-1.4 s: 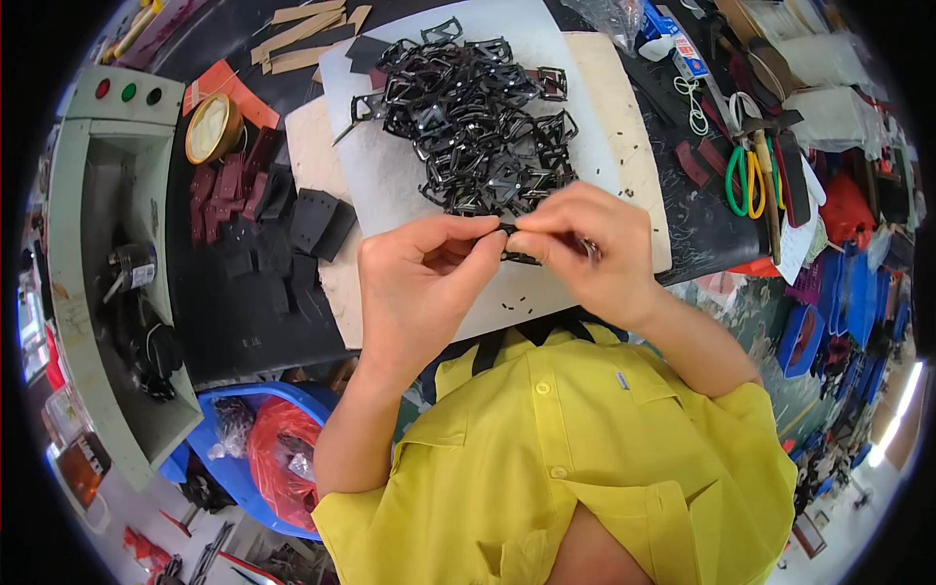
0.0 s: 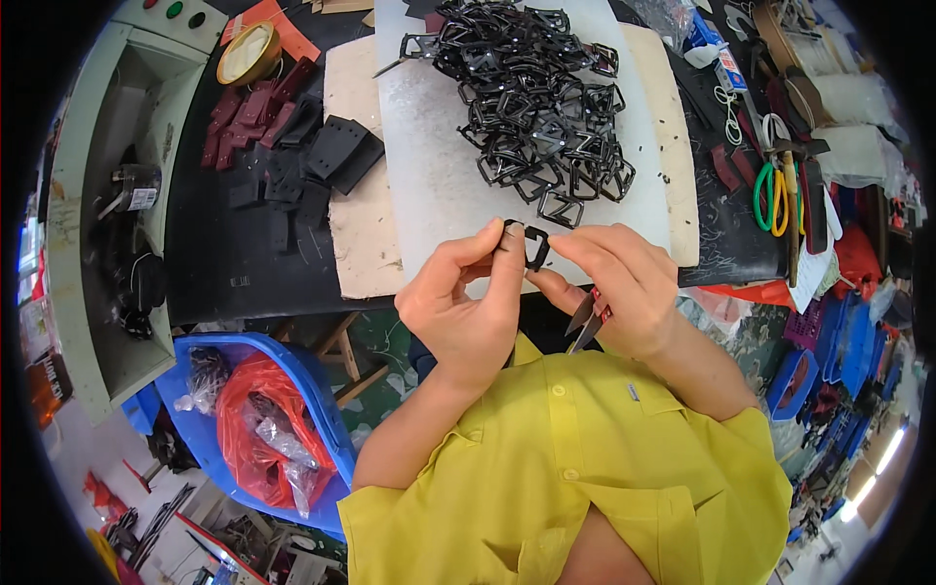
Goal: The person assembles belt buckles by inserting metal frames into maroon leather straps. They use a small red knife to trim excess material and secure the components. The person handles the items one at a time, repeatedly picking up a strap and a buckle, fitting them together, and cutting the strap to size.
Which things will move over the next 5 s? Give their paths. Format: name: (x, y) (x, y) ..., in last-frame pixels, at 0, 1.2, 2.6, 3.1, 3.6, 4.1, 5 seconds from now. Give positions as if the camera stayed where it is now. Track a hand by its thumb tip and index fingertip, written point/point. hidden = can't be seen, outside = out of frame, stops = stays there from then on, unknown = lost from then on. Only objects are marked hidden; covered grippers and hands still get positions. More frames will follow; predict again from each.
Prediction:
red-handled thread snips: (589, 314) (292, 70) (624, 43) (668, 74) (685, 112) (589, 313) (603, 283)
dark metal buckle frame: (525, 246) hidden (567, 49) (599, 90) (619, 114) (544, 319) (532, 290)
maroon leather strap piece: hidden hidden hidden hidden hidden (505, 234) (488, 248)
bunch of maroon leather pieces: (260, 114) (270, 97) (459, 131) stops
left hand: (515, 238)/(499, 228) (290, 111)/(260, 87) (263, 161)/(262, 132) (430, 180)/(415, 134) (261, 91)/(248, 87) (498, 268)/(502, 244) (450, 264)/(444, 260)
right hand: (552, 269)/(564, 242) (307, 78)/(313, 75) (573, 52)/(574, 61) (620, 75)/(614, 83) (639, 111)/(634, 114) (575, 325)/(566, 317) (551, 299)/(544, 278)

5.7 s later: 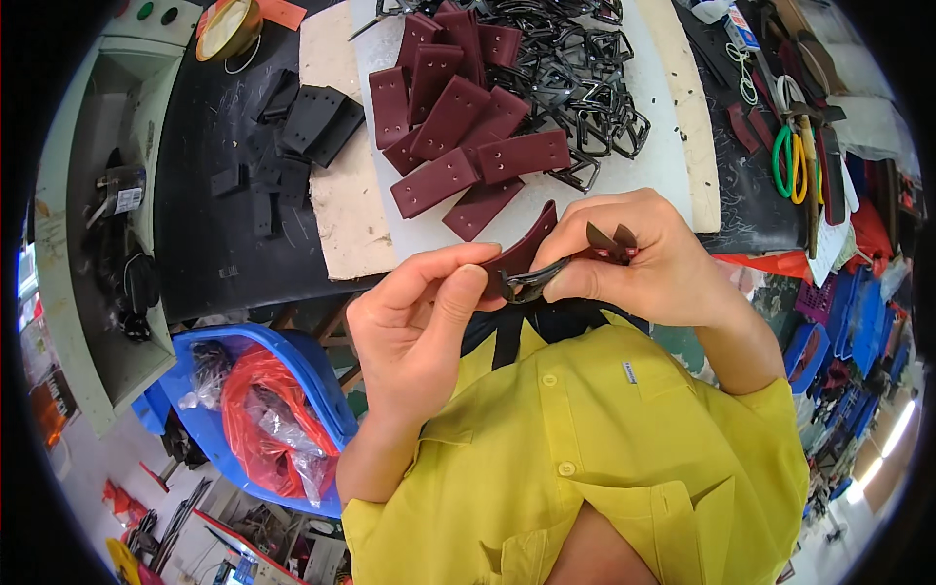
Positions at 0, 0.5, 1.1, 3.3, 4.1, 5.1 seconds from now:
red-handled thread snips: (614, 244) (624, 283) (625, 278) (639, 273) (631, 277) (574, 277)
dark metal buckle frame: (529, 281) (542, 290) (552, 282) hidden hidden hidden
maroon leather strap piece: (519, 252) (542, 263) (544, 264) (547, 272) (550, 298) (539, 293)
left hand: (473, 273)/(487, 247) (515, 283)/(517, 236) (519, 286)/(520, 263) (554, 285)/(543, 230) (550, 282)/(549, 262) (532, 288)/(527, 269)
right hand: (552, 288)/(546, 273) (564, 300)/(575, 275) (565, 284)/(584, 262) (574, 252)/(580, 250) (574, 277)/(574, 257) (603, 294)/(593, 266)

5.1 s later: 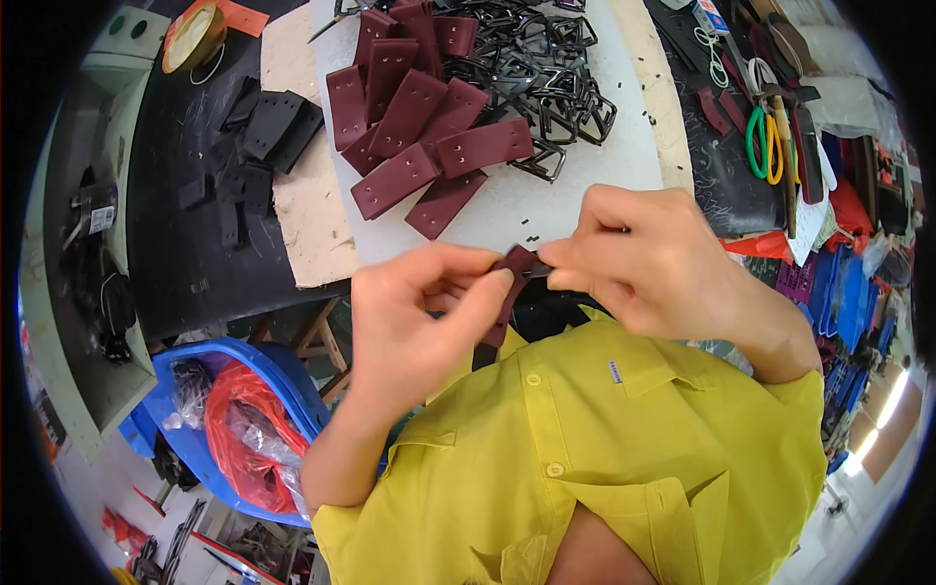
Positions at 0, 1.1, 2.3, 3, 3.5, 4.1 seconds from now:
red-handled thread snips: (544, 269) (610, 234) (568, 235) (531, 237) (642, 189) (628, 219)
dark metal buckle frame: hidden hidden (524, 212) (543, 229) (558, 242) (539, 230)
maroon leather strap piece: (507, 288) (501, 233) (519, 231) (525, 204) (563, 229) (549, 218)
left hand: (500, 283)/(494, 264) (471, 224)/(462, 199) (489, 266)/(483, 241) (482, 241)/(487, 210) (490, 239)/(493, 203) (503, 224)/(509, 207)
right hand: (575, 285)/(563, 256) (552, 261)/(547, 230) (592, 261)/(589, 224) (562, 255)/(564, 230) (592, 206)/(576, 220) (579, 226)/(581, 250)

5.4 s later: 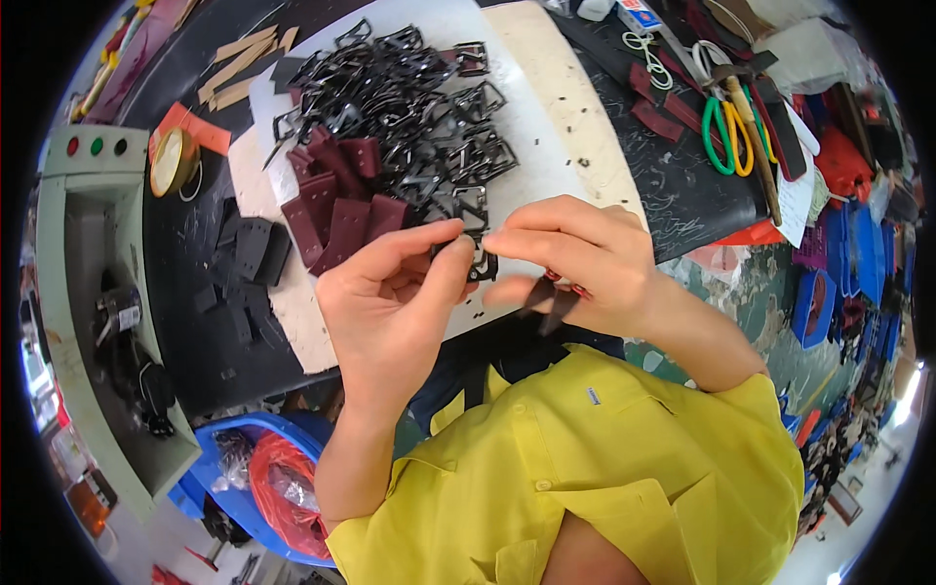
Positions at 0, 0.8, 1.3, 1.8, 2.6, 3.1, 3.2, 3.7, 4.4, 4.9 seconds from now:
red-handled thread snips: (556, 297) (541, 274) (505, 394) (552, 297) (507, 325) (470, 351) (472, 347) (509, 320) (523, 336) (519, 331)
dark metal buckle frame: (474, 256) (441, 315) (441, 342) (475, 273) (448, 327) (424, 352) (424, 349) (442, 340) (457, 345) (459, 340)
maroon leather strap piece: (418, 243) (418, 243) (418, 243) (417, 247) (430, 300) (425, 310) (424, 310) (447, 309) (443, 324) (453, 318)
left hand: (462, 247)/(460, 224) (433, 314)/(407, 298) (434, 342)/(413, 335) (390, 277)/(368, 262) (406, 322)/(386, 306) (383, 334)/(386, 318) (382, 338)/(387, 316) (410, 341)/(407, 310) (416, 344)/(418, 310) (423, 338)/(433, 312)
right hand: (517, 266)/(513, 247) (476, 314)/(484, 294) (492, 357)/(467, 338) (501, 292)/(482, 270) (471, 332)/(462, 317) (470, 349)/(438, 338) (464, 347)/(436, 335) (472, 339)/(456, 322) (471, 357)/(469, 325) (473, 349)/(479, 319)

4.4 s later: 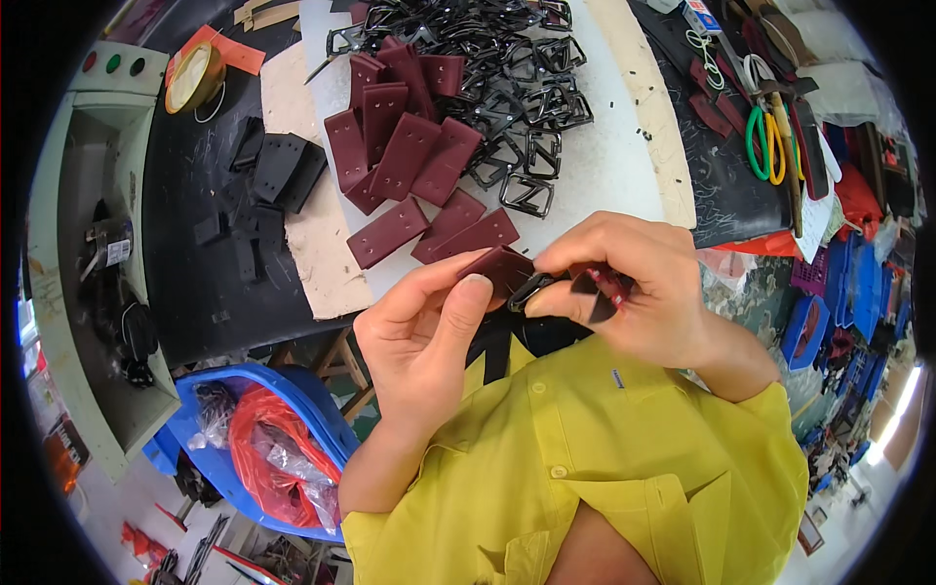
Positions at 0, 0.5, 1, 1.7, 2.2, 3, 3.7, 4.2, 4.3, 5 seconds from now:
red-handled thread snips: (600, 290) (588, 286) (584, 250) (587, 218) (595, 366) (585, 290) (536, 289) (579, 274) (590, 270) (551, 245)
dark metal buckle frame: (526, 291) (524, 287) (514, 288) (499, 245) hidden hidden hidden hidden (518, 287) (508, 266)
maroon leather strap piece: (500, 271) (508, 267) (511, 271) (494, 232) (503, 277) (509, 325) (501, 301) (504, 272) (523, 264) (484, 256)
left hand: (478, 285)/(482, 249) (485, 280)/(497, 254) (510, 306)/(493, 249) (492, 282)/(443, 203) (471, 279)/(476, 243) (507, 310)/(500, 297) (491, 307)/(483, 291) (493, 282)/(482, 272) (489, 284)/(482, 269) (459, 268)/(460, 242)
right hand: (536, 308)/(544, 270) (533, 302)/(547, 267) (527, 297)/(543, 279) (521, 271)/(524, 245) (558, 298)/(534, 277) (531, 304)/(525, 277) (561, 308)/(544, 266) (548, 319)/(544, 301) (545, 298)/(533, 281) (565, 269)/(550, 209)

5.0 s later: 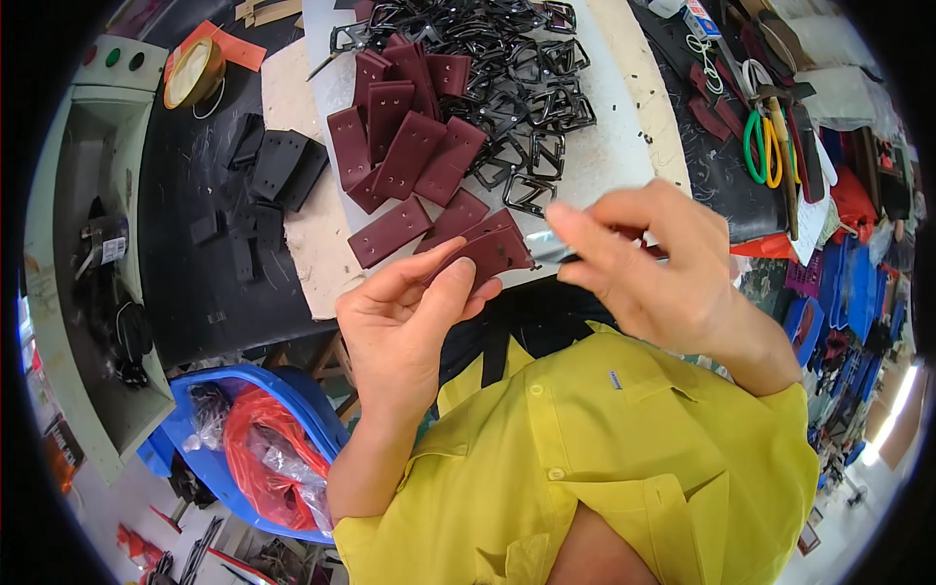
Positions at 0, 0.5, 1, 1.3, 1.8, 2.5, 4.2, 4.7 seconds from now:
red-handled thread snips: (556, 246) (554, 254) (527, 265) (537, 266) (634, 207) (637, 236) (621, 255) (620, 232)
dark metal buckle frame: (512, 266) (504, 250) (526, 255) (537, 258) (560, 264) (567, 285) hidden hidden
dark metal buckle frame: (529, 195) (529, 195) (529, 195) (529, 195) (529, 195) (529, 195) (537, 228) (520, 241)
maroon leather strap piece: (487, 256) (505, 267) (515, 231) (532, 236) (569, 261) (566, 273) hidden hidden
left hand: (463, 268)/(463, 242) (486, 290)/(473, 253) (471, 259)/(478, 212) (490, 268)/(492, 223) (501, 284)/(519, 252) (536, 289)/(542, 260) (537, 236)/(519, 202) (510, 247)/(487, 244)
right hand: (569, 269)/(556, 209) (577, 274)/(572, 238) (567, 270)/(554, 252) (567, 276)/(569, 252) (587, 235)/(568, 249) (581, 246)/(571, 262) (578, 233)/(581, 202) (551, 252)/(559, 238)

